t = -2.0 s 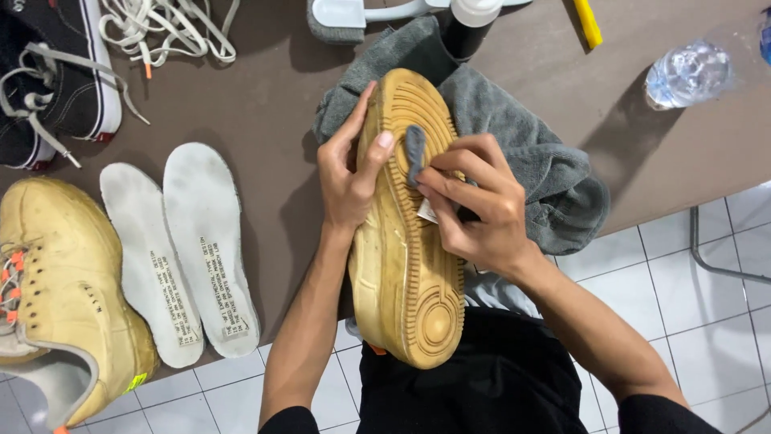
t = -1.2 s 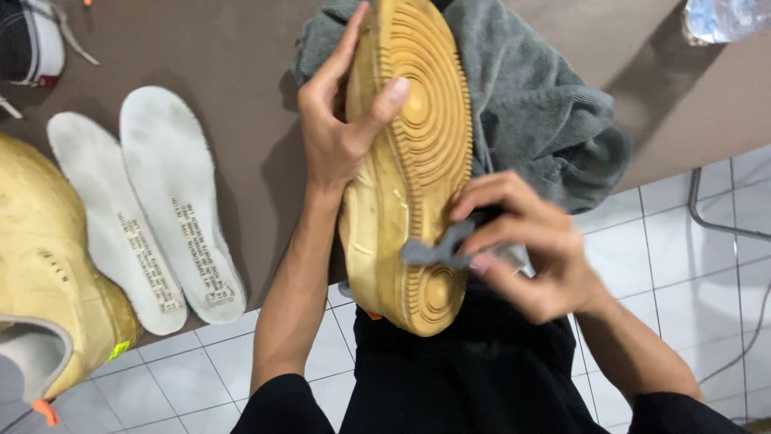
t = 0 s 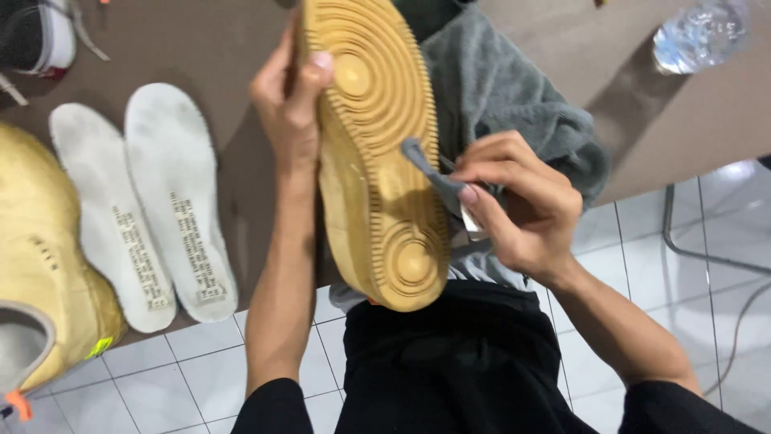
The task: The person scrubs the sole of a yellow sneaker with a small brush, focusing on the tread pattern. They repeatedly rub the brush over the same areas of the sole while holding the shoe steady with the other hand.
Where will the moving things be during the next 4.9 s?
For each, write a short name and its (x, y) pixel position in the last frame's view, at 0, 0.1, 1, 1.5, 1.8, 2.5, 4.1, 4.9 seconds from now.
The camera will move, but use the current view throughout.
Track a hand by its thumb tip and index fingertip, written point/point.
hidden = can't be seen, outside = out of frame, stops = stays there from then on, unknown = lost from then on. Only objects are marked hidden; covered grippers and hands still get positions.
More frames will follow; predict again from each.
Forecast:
yellow sneaker with gum sole: (379, 151) (381, 147) (384, 154) (384, 162) (383, 167) (388, 164) (486, 164) (268, 67)
grey towel: (512, 108) (506, 112) (508, 127) (507, 127) (504, 131) (519, 127) (485, 306) (349, 211)
left hand: (322, 60)/(303, 5) (334, 59)/outside (355, 59)/(324, 9) (361, 66)/(337, 15) (362, 66)/(344, 18) (365, 66)/(343, 15) (498, 91)/(490, 65) (353, 18)/(351, 21)
right hand: (460, 186)/(456, 180) (438, 220)/(434, 213) (454, 273)/(441, 268) (445, 281)/(410, 285) (420, 297)/(411, 287) (430, 288)/(430, 287) (484, 243)/(488, 250) (317, 263)/(287, 271)

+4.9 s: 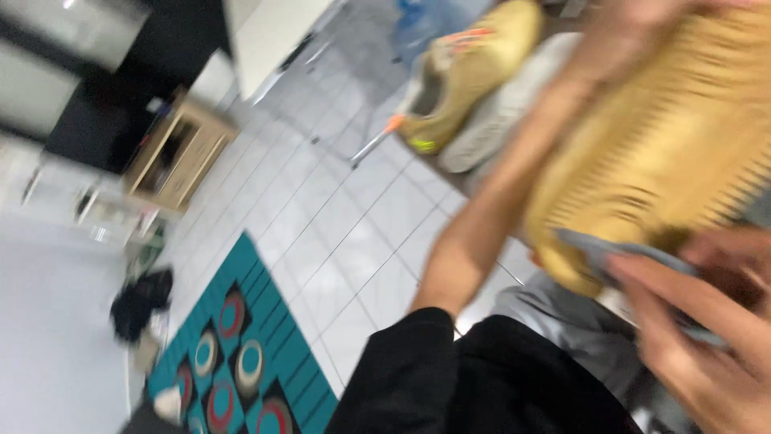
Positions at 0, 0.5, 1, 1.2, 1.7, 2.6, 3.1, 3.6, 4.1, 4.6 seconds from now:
yellow sneaker with gum sole: (657, 151) (581, 143) (522, 113) (521, 125) (565, 145) (710, 172) (693, 192) (692, 196) (688, 208) (679, 210)
grey towel: (723, 271) (707, 236) (609, 297) (605, 272) (718, 220) outside (758, 250) (761, 250) (751, 246) (736, 248)
left hand: outside (581, 18)/(572, 29) (540, 5)/(543, 16) (486, 23)/(486, 32) (475, 53)/(463, 63) (755, 111)/(740, 98) (721, 132)/(724, 111) (724, 139)/(733, 112) (734, 151)/(749, 127) (732, 155)/(746, 128)
right hand: (627, 277)/(623, 259) (570, 257)/(575, 251) (577, 206)/(561, 195) (563, 171)/(553, 160) (572, 236)/(571, 238) (720, 290)/(715, 286) (693, 271)/(701, 285) (663, 266)/(663, 268) (652, 256)/(644, 258) (643, 263)/(631, 253)

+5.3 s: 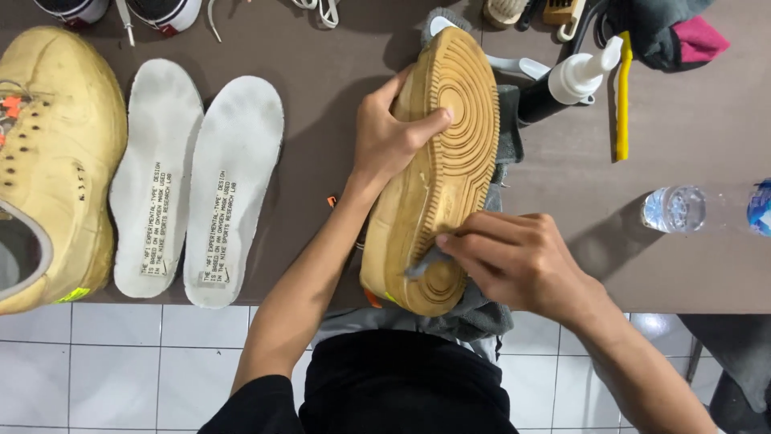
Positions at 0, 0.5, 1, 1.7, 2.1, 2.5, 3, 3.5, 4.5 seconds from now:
right hand: (446, 245)/(446, 246) (439, 263)/(439, 253) (438, 258)/(442, 252) (434, 253)/(436, 252) (444, 257)/(468, 243) (442, 269)/(445, 261) (458, 257)/(458, 250) (455, 257)/(453, 257) (462, 254)/(460, 255)

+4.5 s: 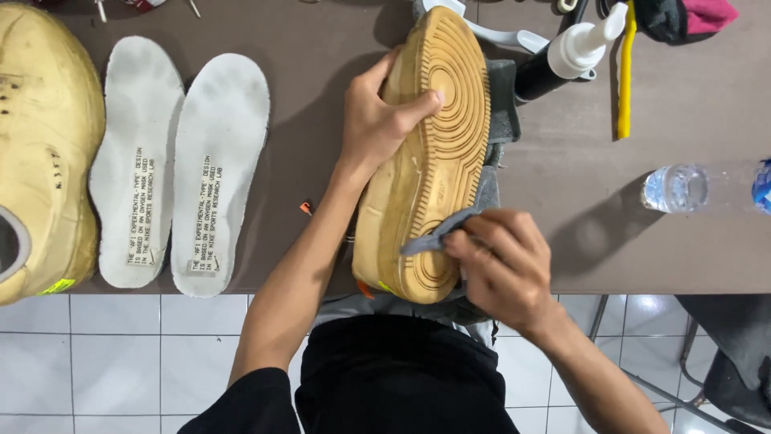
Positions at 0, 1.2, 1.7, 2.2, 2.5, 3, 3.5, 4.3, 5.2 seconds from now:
yellow sneaker with gum sole: (423, 157) (422, 155) (424, 158) (422, 159) (422, 158) (425, 156) (432, 157) (442, 150) (342, 156)
grey towel: (488, 190) (490, 187) (492, 190) (489, 188) (488, 187) (491, 189) (500, 197) (526, 238) (518, 196)
left hand: (439, 95)/(433, 59) (437, 93)/(434, 61) (440, 98)/(438, 63) (440, 96)/(437, 60) (439, 93)/(435, 61) (438, 93)/(435, 58) (440, 94)/(438, 61) (426, 76)/(441, 32) (372, 110)/outside
right hand: (453, 238)/(452, 240) (441, 237)/(446, 245) (449, 236)/(458, 240) (456, 241)/(462, 233) (442, 246)/(432, 250) (427, 254)/(426, 253) (480, 260)/(460, 251) (731, 220)/(715, 255) (541, 199)/(557, 185)

